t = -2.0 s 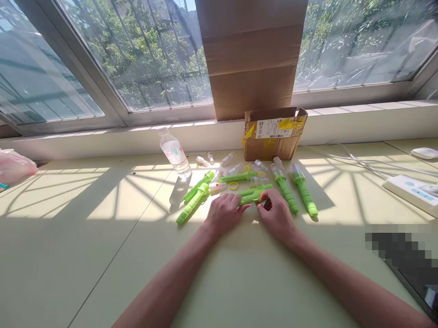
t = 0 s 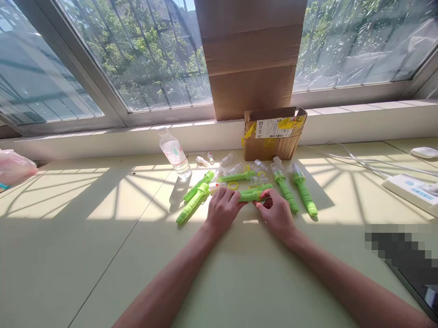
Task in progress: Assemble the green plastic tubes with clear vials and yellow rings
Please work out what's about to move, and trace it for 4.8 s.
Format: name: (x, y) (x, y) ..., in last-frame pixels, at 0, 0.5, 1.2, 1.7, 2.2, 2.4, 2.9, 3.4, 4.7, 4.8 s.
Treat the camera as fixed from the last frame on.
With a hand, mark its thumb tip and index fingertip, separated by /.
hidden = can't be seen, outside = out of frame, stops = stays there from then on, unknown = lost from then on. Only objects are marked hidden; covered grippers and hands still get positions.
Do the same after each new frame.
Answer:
left hand: (244, 202)/(238, 198) (247, 204)/(238, 209) (246, 202)/(237, 207) (246, 202)/(238, 202) stops

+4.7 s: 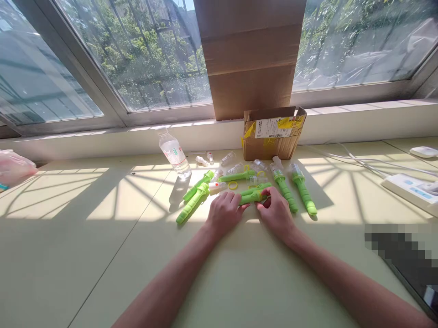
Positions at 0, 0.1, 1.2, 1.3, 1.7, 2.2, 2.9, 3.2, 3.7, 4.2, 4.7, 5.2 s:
green plastic tube: (244, 200) (244, 199) (242, 193) (242, 193) (243, 193) (243, 193) (243, 193) (243, 186) (262, 194) (258, 196) stops
yellow ring: (258, 195) (257, 194) (254, 190) (254, 189) (254, 190) (254, 190) (255, 189) (252, 180) (264, 187) (258, 185) stops
left hand: (246, 204)/(238, 204) (245, 203)/(237, 203) (240, 198)/(235, 194) (239, 198)/(235, 193) (239, 198)/(236, 194) (239, 198)/(236, 193) (239, 197)/(235, 192) (238, 196)/(236, 189) (256, 215)/(259, 194) (232, 193)/(230, 178) (224, 197)/(228, 183) (226, 194)/(229, 185)
right hand: (260, 203)/(262, 197) (260, 203)/(262, 197) (255, 203)/(255, 203) (255, 205)/(253, 205) (253, 204)/(251, 206) (251, 205)/(251, 205) (249, 207)/(248, 205) (250, 207)/(248, 192) (255, 201)/(259, 204) (252, 202)/(258, 205) stops

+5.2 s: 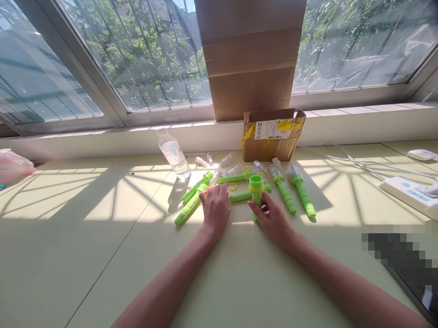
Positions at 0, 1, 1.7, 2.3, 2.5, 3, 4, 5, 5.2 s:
green plastic tube: (257, 198) (252, 199) (270, 195) (268, 196) (269, 196) (265, 197) (255, 199) (251, 200) (251, 197)
yellow ring: (256, 188) (245, 195) (265, 186) (265, 187) (264, 187) (260, 189) (247, 191) (242, 191) (243, 189)
white vial with red dot: (216, 187) (231, 187) (259, 170) (259, 172) (257, 173) (251, 178) (236, 182) stops
clear plastic vial cap: hidden hidden hidden hidden (243, 183) (232, 162) (228, 174) (223, 176) (226, 174)
left hand: (225, 195)/(228, 186) (231, 192)/(227, 179) (251, 205)/(254, 193) (254, 190)/(259, 184) (244, 188)/(250, 179) (238, 167)/(231, 166) (237, 168)/(235, 177) (236, 177)/(232, 172) (238, 175)/(231, 168)
right hand: (251, 204)/(257, 207) (254, 206)/(251, 198) (260, 195)/(265, 204) (259, 196)/(265, 204) (259, 196)/(269, 206) (257, 199)/(267, 207) (253, 203)/(259, 201) (248, 207)/(253, 201) (253, 202)/(252, 202)

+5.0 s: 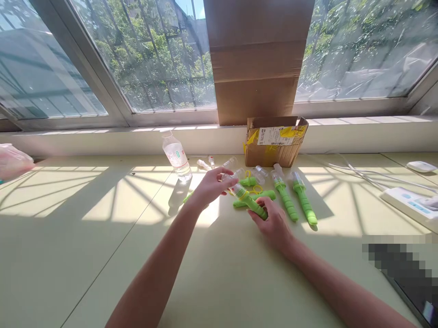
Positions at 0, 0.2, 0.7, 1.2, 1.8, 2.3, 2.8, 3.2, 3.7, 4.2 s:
green plastic tube: (253, 205) (253, 202) (253, 203) (255, 203) (242, 210) (227, 214) (227, 211) (230, 211) (235, 210) (235, 215)
yellow ring: (245, 196) (246, 194) (245, 196) (246, 196) (244, 190) (242, 213) (246, 214) (246, 210) (251, 211) (251, 216)
white vial with red dot: (235, 187) (237, 184) (237, 189) (237, 188) (245, 177) (253, 212) hidden hidden hidden hidden
clear plastic vial cap: (227, 180) (230, 178) (230, 183) (233, 183) (245, 174) (255, 212) (257, 216) (258, 208) (263, 212) (262, 217)
left hand: (240, 182)/(236, 177) (242, 179)/(235, 173) (240, 179)/(235, 173) (246, 176)/(243, 182) (259, 192)/(253, 190) (236, 217)/(236, 216) (234, 206)/(236, 210) (234, 210)/(231, 214) (230, 206)/(232, 210) (229, 213)/(231, 216)
right hand: (250, 212)/(255, 206) (255, 207)/(254, 207) (253, 209)/(254, 204) (252, 208)/(255, 207) (259, 207)/(255, 213) (251, 216)/(249, 206) (247, 220)/(248, 206) (261, 208)/(251, 202) (261, 210)/(262, 211) (267, 217)/(263, 217)

